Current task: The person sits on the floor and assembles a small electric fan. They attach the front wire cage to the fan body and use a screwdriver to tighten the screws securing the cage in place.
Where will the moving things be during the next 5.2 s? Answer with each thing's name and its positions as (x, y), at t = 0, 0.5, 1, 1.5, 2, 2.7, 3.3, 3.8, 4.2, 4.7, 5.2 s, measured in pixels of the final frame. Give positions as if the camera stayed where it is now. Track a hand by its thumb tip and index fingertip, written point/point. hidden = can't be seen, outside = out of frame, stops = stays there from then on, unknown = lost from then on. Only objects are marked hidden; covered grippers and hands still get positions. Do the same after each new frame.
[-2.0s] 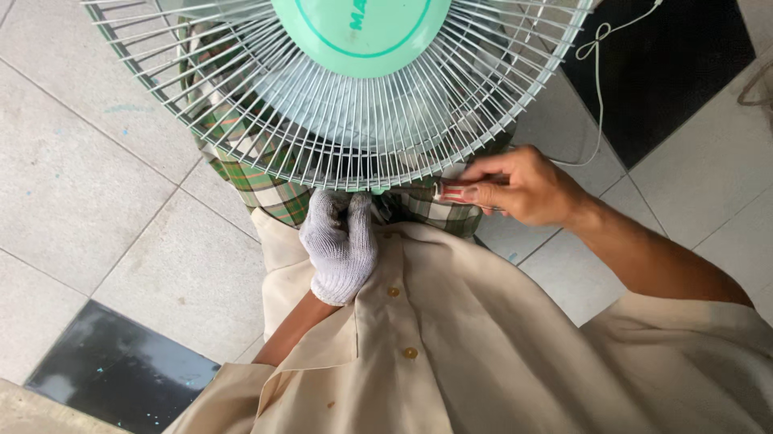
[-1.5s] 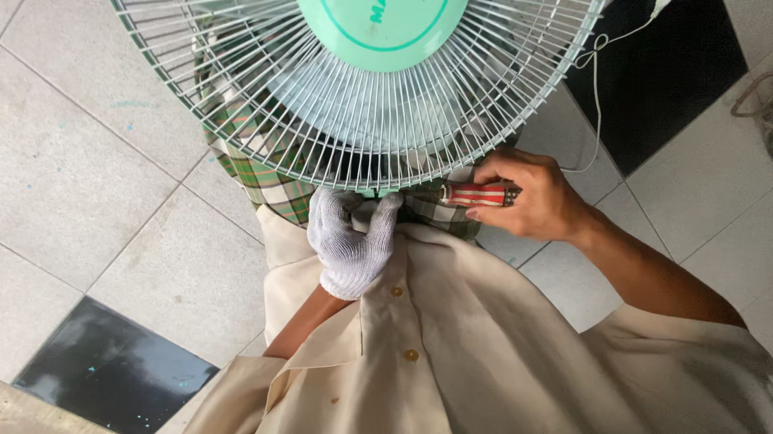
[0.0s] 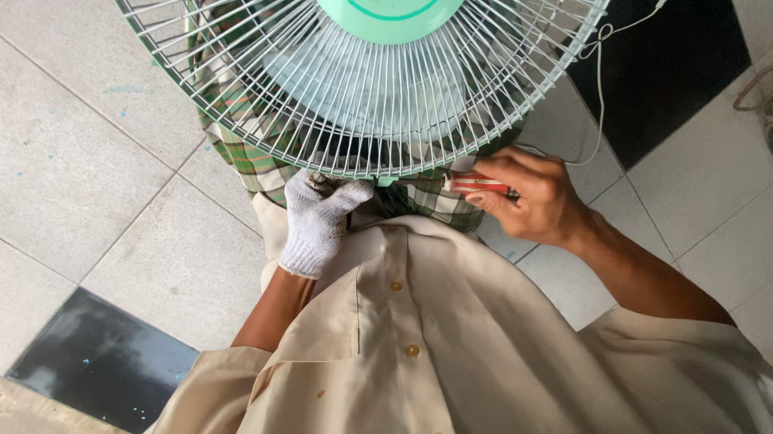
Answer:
green electric fan with wire cage: (372, 60) (376, 66) (378, 69) (386, 62) (390, 58) (383, 62) (379, 65) (346, 65) (358, 65) (352, 66) (341, 65)
red and white striped screwdriver: (469, 183) (474, 194) (464, 193) (473, 184) (475, 176) (473, 180) (476, 199) (475, 185) (478, 189) (489, 180) (479, 183)
left hand: (367, 192)/(361, 175) (370, 196)/(367, 180) (369, 193)/(364, 176) (363, 192)/(361, 177) (363, 186)/(368, 164) (366, 191)/(374, 159) (363, 195)/(368, 153) (359, 192)/(354, 146) (361, 198)/(359, 147) (366, 199)/(367, 163) (358, 191)/(360, 156)
right hand: (469, 195)/(477, 168) (478, 208)/(492, 179) (476, 204)/(473, 206) (482, 202)/(482, 171) (480, 189)/(482, 161) (479, 184)/(488, 164) (485, 222)/(480, 182) (485, 193)/(485, 165) (496, 212)/(487, 168) (523, 184)/(527, 160) (517, 183)/(516, 165)

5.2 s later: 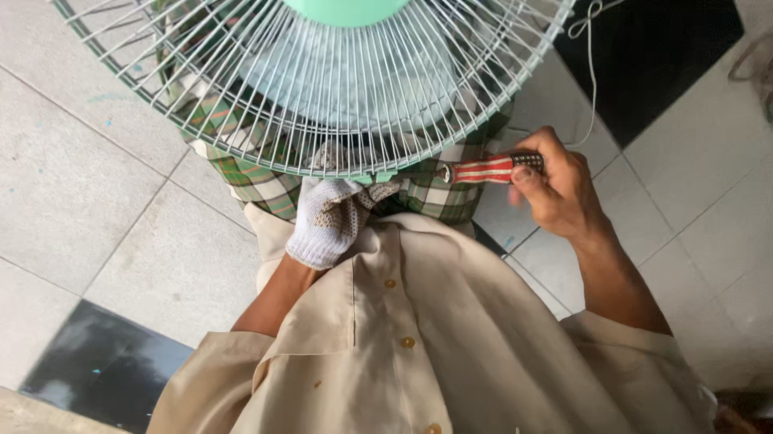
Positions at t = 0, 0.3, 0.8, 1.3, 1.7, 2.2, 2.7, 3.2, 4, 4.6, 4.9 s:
green electric fan with wire cage: (329, 58) (318, 56) (322, 62) (319, 63) (310, 65) (314, 65) (323, 64) (324, 60) (337, 58) (360, 42) (364, 40)
red and white striped screwdriver: (476, 171) (474, 173) (475, 179) (485, 163) (480, 175) (483, 168) (484, 164) (493, 165) (485, 165) (494, 159) (495, 158)
right hand: (514, 169)/(512, 151) (515, 170)/(517, 163) (512, 166)/(506, 178) (534, 146)/(524, 136) (523, 173)/(520, 148) (525, 164)/(535, 132) (528, 162)/(530, 135) (537, 176)/(541, 132) (525, 154)/(517, 143) (529, 156)/(517, 145) (530, 157)/(522, 143)

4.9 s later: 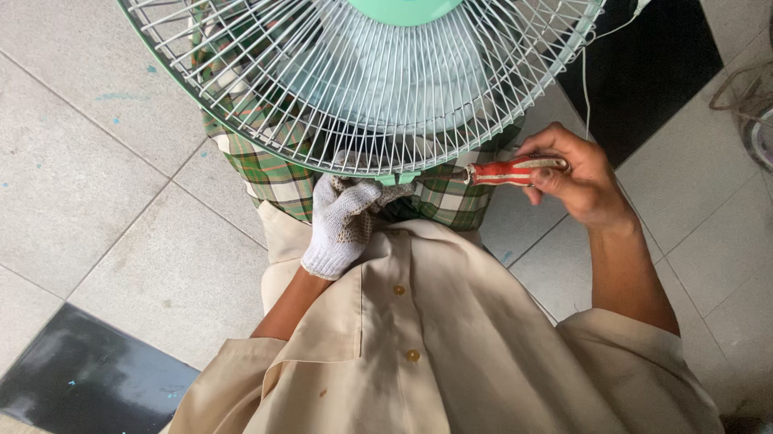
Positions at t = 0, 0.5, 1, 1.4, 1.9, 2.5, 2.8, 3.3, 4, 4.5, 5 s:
green electric fan with wire cage: (380, 55) (361, 52) (359, 49) (357, 57) (348, 54) (348, 54) (344, 54) (343, 53) outside outside outside
red and white striped screwdriver: (499, 172) (496, 168) (495, 170) (488, 177) (476, 170) (481, 169) (482, 169) (517, 165) (503, 183) (491, 197) hidden
left hand: (371, 185)/(372, 167) (370, 190)/(375, 174) (388, 199)/(369, 179) (402, 183)/(364, 187) (391, 177)/(360, 180) (395, 175)/(365, 178) (393, 174)/(362, 181) (395, 173)/(365, 178) (290, 179)/(273, 163) (70, 25)/outside outside
right hand: (532, 173)/(524, 159) (530, 187)/(528, 148) (521, 187)/(530, 152) (517, 189)/(524, 157) (516, 159)/(500, 155) (515, 175)/(512, 150) (516, 177)/(506, 155) (580, 142)/(554, 151) (507, 188)/(494, 176) (534, 144)/(558, 136) outside

